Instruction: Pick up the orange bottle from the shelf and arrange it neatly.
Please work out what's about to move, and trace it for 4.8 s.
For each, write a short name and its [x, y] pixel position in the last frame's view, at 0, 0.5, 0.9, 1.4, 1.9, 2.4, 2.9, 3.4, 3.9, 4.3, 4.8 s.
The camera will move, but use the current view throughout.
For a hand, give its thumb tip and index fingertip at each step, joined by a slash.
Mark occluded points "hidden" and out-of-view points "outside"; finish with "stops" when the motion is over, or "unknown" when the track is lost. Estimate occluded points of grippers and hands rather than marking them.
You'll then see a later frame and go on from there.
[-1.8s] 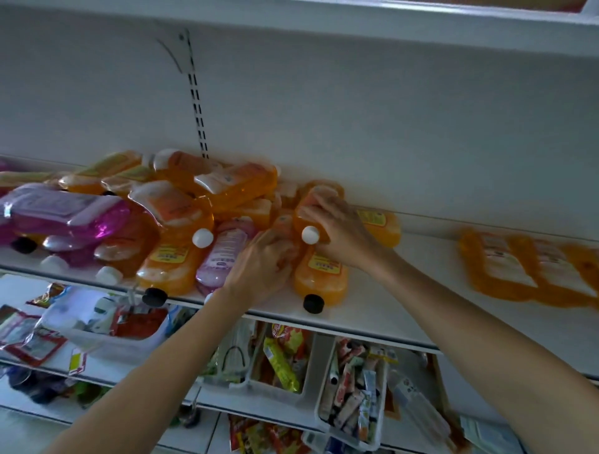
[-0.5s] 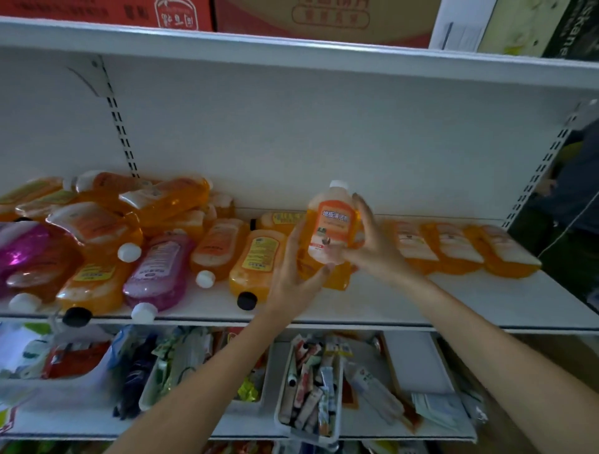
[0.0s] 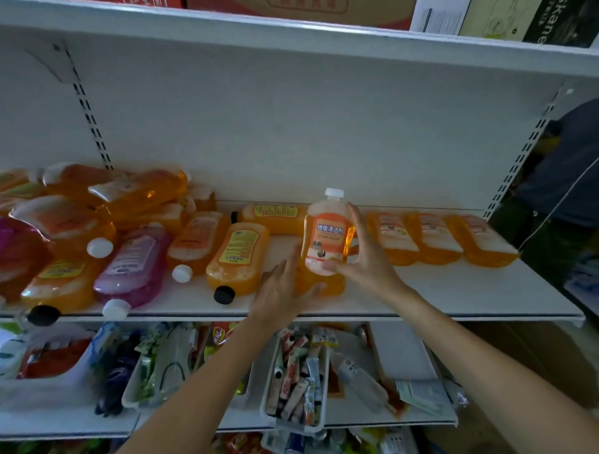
orange bottle with white cap: [328, 243] [347, 223] [355, 225] [350, 236] stops
orange bottle with white cap: [196, 242] [196, 242] [196, 242] [196, 242] [196, 242] [193, 244] [176, 198] [252, 203] [381, 252] [483, 272] [483, 279]
left hand: [328, 283]/[300, 238] [312, 282]/[301, 285] [312, 285]/[301, 284] [311, 288]/[304, 275] [247, 273]/[254, 269] [151, 263]/[158, 262] [176, 242]/[150, 199] [255, 246]/[235, 216] [382, 294]/[361, 245] [372, 295]/[363, 285] [365, 296]/[361, 285]
right hand: [319, 264]/[344, 203] [339, 239]/[371, 190] [348, 225]/[378, 192] [358, 224]/[360, 220] [252, 224]/[250, 201] [190, 277]/[170, 237] [196, 182]/[187, 165] [293, 153]/[298, 160] [371, 270]/[400, 208] [463, 264]/[500, 235] [477, 261]/[505, 252]

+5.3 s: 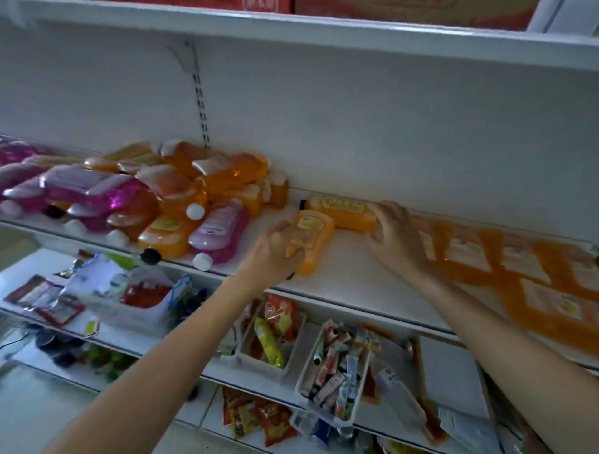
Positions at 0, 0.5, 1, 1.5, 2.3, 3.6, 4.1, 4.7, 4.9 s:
orange bottle with white cap: [231, 171] [231, 171] [234, 176] [238, 183] [357, 237] [430, 288] [438, 292] stops
left hand: [299, 251]/[304, 242] [194, 222]/[201, 214] [199, 224]/[210, 209] [190, 167]/[251, 188] [351, 284]/[336, 210] [385, 291]/[382, 274] [257, 249]/[264, 238] [151, 222]/[156, 217] [149, 218]/[156, 206]
right hand: [371, 235]/[369, 207] [247, 201]/[246, 176] [228, 191]/[213, 155] [217, 198]/[229, 155] [341, 230]/[373, 188] [443, 271]/[457, 248] [307, 237]/[304, 206] [182, 217]/[175, 180] [170, 218]/[172, 179]

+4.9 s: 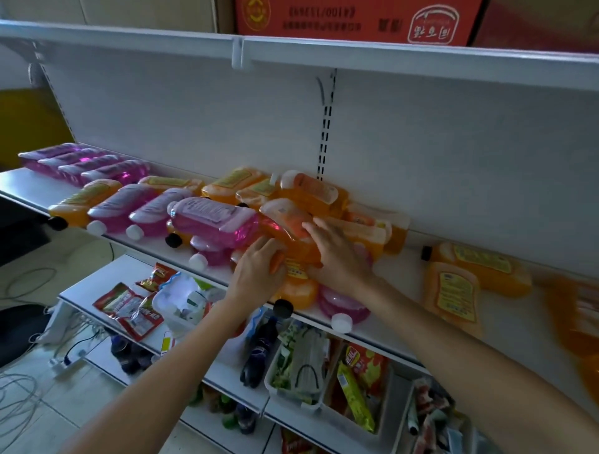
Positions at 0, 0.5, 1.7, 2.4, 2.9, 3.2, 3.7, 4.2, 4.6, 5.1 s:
orange bottle with white cap: [289, 228] [334, 233] outside outside outside outside stops
orange bottle with black cap: [453, 298] [453, 298] [453, 298] [453, 298] [453, 298] [453, 298] [448, 306] [452, 296] [441, 280] [436, 277]
left hand: [281, 262]/[287, 248] [321, 263]/[307, 209] outside/[584, 252] outside outside [578, 319]/[572, 316] [395, 313]/[417, 295] [459, 335]/[433, 286] [450, 314]/[417, 256] [436, 321]/[416, 269]
right hand: [302, 264]/[305, 219] [351, 224]/[365, 212] outside outside outside outside [466, 346]/[428, 297] [469, 258]/[462, 258] [431, 285]/[458, 227] [428, 267]/[449, 230]

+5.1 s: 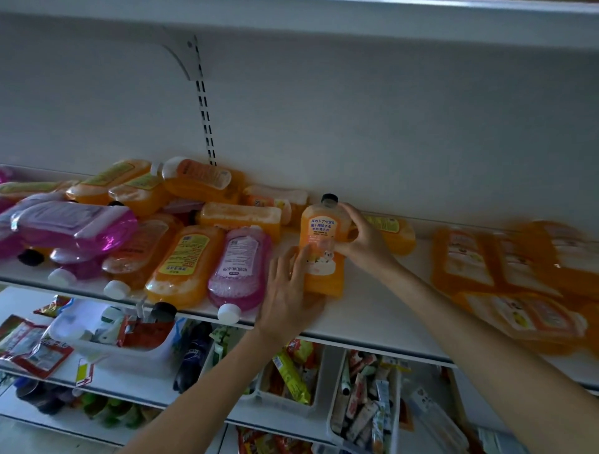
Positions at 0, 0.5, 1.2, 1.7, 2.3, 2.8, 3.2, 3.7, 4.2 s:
orange bottle with black cap: [323, 248] [309, 262] [300, 262] stops
orange bottle with black cap: [386, 231] [386, 231] [374, 247] [358, 239] [346, 237] [369, 251] [348, 268] stops
left hand: [326, 291]/[305, 244] [332, 298]/[317, 262] [332, 286]/[316, 266] [349, 280]/[324, 253] [349, 269]/[319, 218] [331, 291]/[324, 271] [328, 290]/[320, 262] [244, 249]/[243, 241] [210, 252]/[216, 236]
right hand: [314, 240]/[335, 200] [312, 237]/[316, 223] [349, 241]/[356, 214] [364, 213]/[358, 197] [335, 246]/[355, 182] [359, 252]/[379, 201] [344, 246]/[361, 225] [291, 233]/[297, 210] [273, 196]/[274, 178]

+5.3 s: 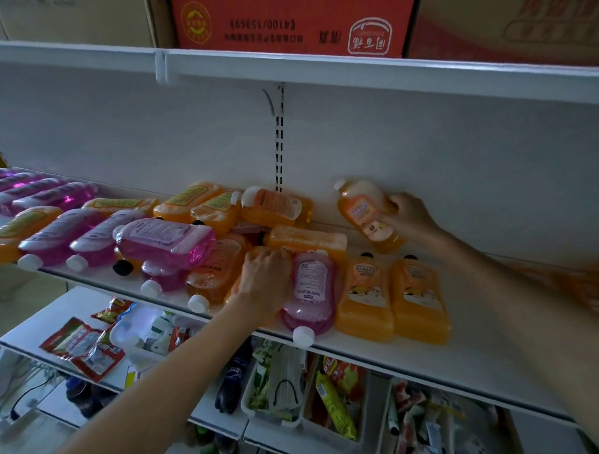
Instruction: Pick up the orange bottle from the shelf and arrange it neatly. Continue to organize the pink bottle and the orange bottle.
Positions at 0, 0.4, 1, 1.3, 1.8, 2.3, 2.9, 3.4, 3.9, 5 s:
orange bottle with white cap: [370, 215] [410, 215] [584, 282] [594, 294] [590, 309] hidden hidden hidden hidden hidden
pink bottle with white cap: [310, 292] [310, 292] [310, 292] [310, 292] [310, 292] [310, 295] [315, 261] [163, 232] [63, 188] [31, 179]
left hand: [289, 266]/[289, 260] [430, 258]/[387, 210] [552, 280]/[539, 255] [568, 319]/[553, 306] [502, 301]/[501, 284] [287, 308]/[284, 299] [282, 299]/[267, 252] [156, 259]/[130, 225] [70, 231]/[30, 186] outside
right hand: [364, 217]/[376, 212] [418, 220]/[435, 175] [569, 284]/[597, 227] [594, 276]/[586, 248] [557, 256]/[545, 241] [307, 344]/[295, 280] [318, 224]/[311, 219] [150, 214]/[184, 188] [61, 182]/[85, 157] [45, 165]/[69, 169]

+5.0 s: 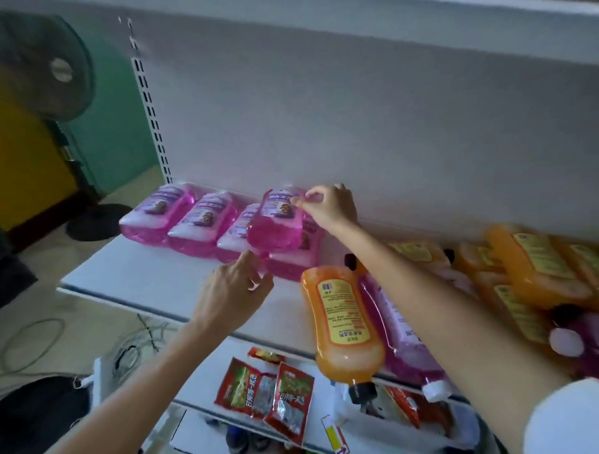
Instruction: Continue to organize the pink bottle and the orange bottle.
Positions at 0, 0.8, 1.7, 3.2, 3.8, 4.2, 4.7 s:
pink bottle with white cap: [398, 328] [406, 328] [469, 302] [220, 190] [225, 210] stops
pink bottle with white cap: [454, 286] [454, 286] [454, 286] [454, 286] [454, 286] [461, 321] [470, 309]
orange bottle with black cap: [342, 323] [342, 331] [348, 323] [324, 322] [324, 322] [351, 324] [400, 324]
left hand: [271, 268]/[261, 261] [378, 313]/[376, 294] [397, 334]/[387, 278] [194, 255]/[190, 215] [233, 274]/[238, 243] [375, 332]/[372, 312] [442, 334]/[420, 266]
right hand: [290, 197]/[305, 198] [397, 308]/[393, 279] [489, 287]/[485, 272] [222, 178]/[250, 149] [283, 176]/[287, 169] [434, 298]/[457, 289] [442, 304]/[455, 257]

